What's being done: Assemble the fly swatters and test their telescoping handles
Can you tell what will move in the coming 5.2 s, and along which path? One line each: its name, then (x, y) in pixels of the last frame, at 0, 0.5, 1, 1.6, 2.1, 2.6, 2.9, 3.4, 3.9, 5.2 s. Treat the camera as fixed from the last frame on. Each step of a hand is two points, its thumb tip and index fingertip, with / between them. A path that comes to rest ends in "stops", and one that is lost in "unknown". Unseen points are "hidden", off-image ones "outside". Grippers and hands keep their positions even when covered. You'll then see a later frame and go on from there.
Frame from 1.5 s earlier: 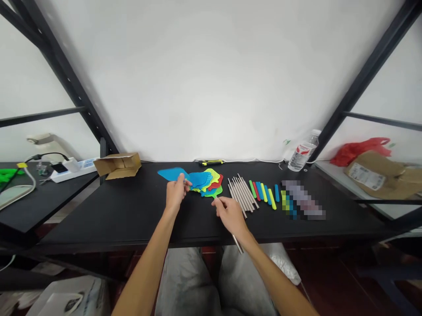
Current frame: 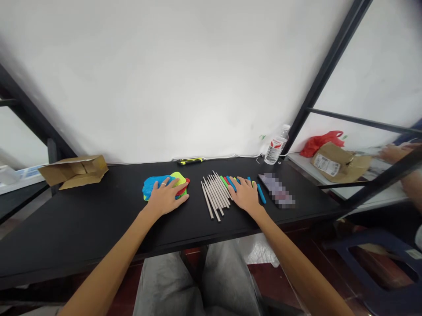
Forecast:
blue fly swatter head: (156, 184) (145, 187) stops
stack of colorful swatter heads: (173, 186) (163, 189) (162, 195) stops
bunch of metal rods: (216, 194) (211, 195) (204, 191) (203, 190) (190, 191) (189, 190) (190, 190) (198, 192) (194, 193) (188, 194)
bunch of colorful handle grips: (244, 187) (236, 190) (236, 190) (236, 190) (236, 190) (236, 190) (236, 190) (235, 185) (217, 185) (213, 185)
left hand: (187, 195)/(187, 183) (183, 202)/(184, 185) (225, 221)/(215, 191) (210, 217)/(207, 187) (202, 215)/(202, 187) (210, 209)/(209, 189) (208, 209)/(210, 188) (211, 210)/(217, 195) (214, 212)/(215, 198) (215, 214)/(214, 194)
right hand: (231, 186)/(231, 177) (222, 189)/(221, 181) (214, 194)/(211, 189) (204, 194)/(205, 189) (200, 196)/(197, 193) (204, 195)/(202, 186) (202, 194)/(203, 184) (234, 185)/(239, 175) (215, 188)/(215, 177) (214, 189)/(215, 177)

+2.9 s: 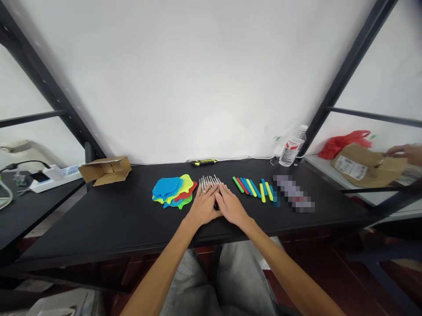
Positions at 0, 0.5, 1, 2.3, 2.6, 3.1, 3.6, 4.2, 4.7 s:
bunch of colorful handle grips: (255, 189) (252, 185) (235, 184) (232, 185) (234, 186) (236, 188) (233, 190) (235, 189) (236, 187)
left hand: (223, 209)/(224, 188) (227, 210)/(231, 195) (229, 212)/(229, 198) (230, 214)/(228, 194) (231, 214)/(228, 195) (231, 215)/(227, 190) stops
right hand: (217, 194)/(217, 185) (248, 186)/(253, 176) (229, 188)/(229, 178) (229, 190)/(229, 178) (228, 191)/(228, 180) (225, 188)/(222, 179) (237, 180)/(233, 173) (237, 188)/(234, 181) (229, 196)/(223, 187)

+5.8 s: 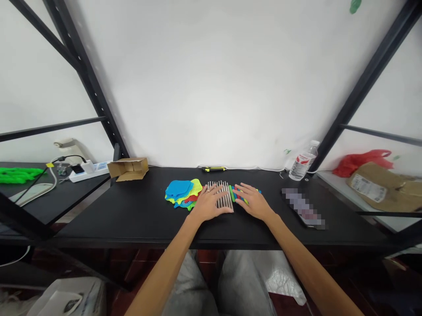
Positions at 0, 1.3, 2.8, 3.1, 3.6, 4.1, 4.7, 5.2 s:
bunch of colorful handle grips: (244, 193) (250, 200) stops
telescoping metal rod: hidden hidden (224, 194) (226, 190) (204, 170) (196, 187) stops
blue handle grip: hidden hidden (254, 188) (254, 187) (253, 186) (230, 195) stops
left hand: (231, 211)/(228, 192) (188, 196)/(185, 188) (235, 204)/(229, 204) (226, 189)/(223, 198) (213, 179)/(212, 178) (214, 190)/(214, 188) (218, 192)/(217, 190) (218, 192)/(217, 191)
right hand: (238, 200)/(233, 191) (249, 193)/(253, 196) (255, 188)/(255, 192) (256, 188)/(255, 192) (255, 188)/(255, 190) (233, 197)/(231, 195) stops

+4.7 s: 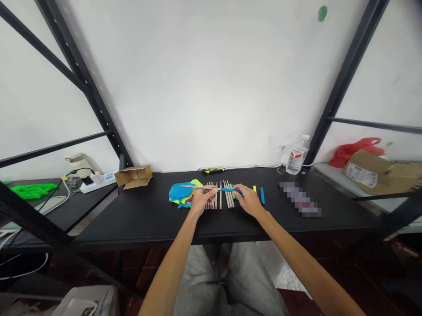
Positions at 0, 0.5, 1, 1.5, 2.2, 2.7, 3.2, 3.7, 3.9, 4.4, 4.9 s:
left hand: (217, 190)/(217, 188) (217, 190)/(217, 189) (217, 190)/(216, 189) (217, 190)/(217, 188) (220, 192)/(219, 189) (215, 188)/(215, 187) (197, 180)/(207, 184) (203, 182)/(207, 186) (204, 182)/(205, 185) (206, 183)/(204, 184) (208, 184)/(208, 185)
right hand: (235, 192)/(232, 191) (234, 193)/(232, 191) (234, 193)/(232, 192) (234, 193)/(232, 192) (233, 194)/(231, 193) (236, 191)/(234, 188) (239, 187)/(237, 187) (239, 188)/(236, 188) (239, 188)/(235, 188) (241, 186)/(238, 186) (243, 185)/(240, 185)

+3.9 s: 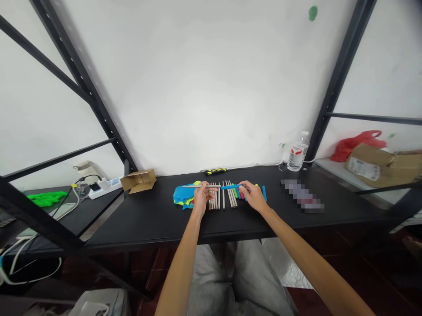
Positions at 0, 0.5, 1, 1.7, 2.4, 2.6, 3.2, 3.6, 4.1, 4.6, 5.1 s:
blue fly swatter head: (184, 193) (184, 193) (184, 193) (184, 193) (184, 193) (184, 193) (184, 193) (184, 193) (189, 189) (191, 190) (195, 176)
telescoping metal rod: (200, 187) (203, 187) (206, 187) (208, 188) (212, 185) (212, 185) (212, 186) (218, 190) (222, 184) stops
blue handle grip: (231, 187) (233, 185) (235, 183) (230, 188) (234, 185) (234, 185) (232, 187) (238, 194) (241, 190) stops
left hand: (207, 183)/(208, 185) (209, 183)/(207, 185) (211, 185)/(211, 185) (215, 187)/(215, 187) (209, 183)/(209, 184) (209, 184)/(209, 184) (209, 184)/(210, 185) (218, 187)/(218, 187) (196, 194)/(189, 189) (189, 187)/(188, 186) (203, 181)/(196, 179)
right hand: (241, 187)/(238, 187) (243, 185)/(240, 185) (245, 184)/(242, 184) (240, 188)/(237, 187) (243, 185)/(240, 184) (242, 186)/(239, 186) (241, 187)/(239, 192) (234, 195)/(232, 193) (236, 190)/(235, 190) stops

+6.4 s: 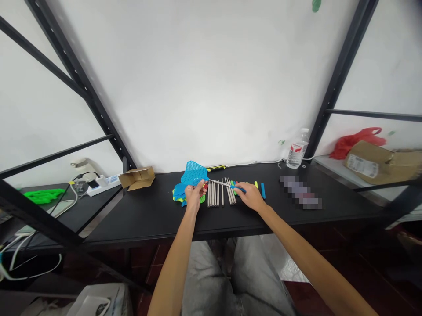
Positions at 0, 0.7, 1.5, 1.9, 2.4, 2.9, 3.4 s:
blue fly swatter head: (194, 174) (198, 176) (186, 177) (189, 176) (189, 176) (189, 176) (197, 167)
telescoping metal rod: (219, 183) (222, 184) (210, 180) (215, 181) (215, 181) (214, 179) (217, 169)
blue handle grip: (239, 188) (240, 190) (230, 184) (234, 184) (234, 185) (234, 183) (234, 167)
left hand: (205, 179)/(203, 183) (208, 182)/(209, 188) (196, 179)/(197, 181) (200, 180)/(203, 182) (202, 180)/(205, 183) (201, 179)/(204, 183) (211, 189)/(214, 190)
right hand: (235, 188)/(234, 188) (237, 188)/(235, 194) (238, 186)/(236, 183) (241, 183)/(238, 185) (241, 183)/(242, 192) (239, 185)/(236, 184) (237, 168)/(236, 168)

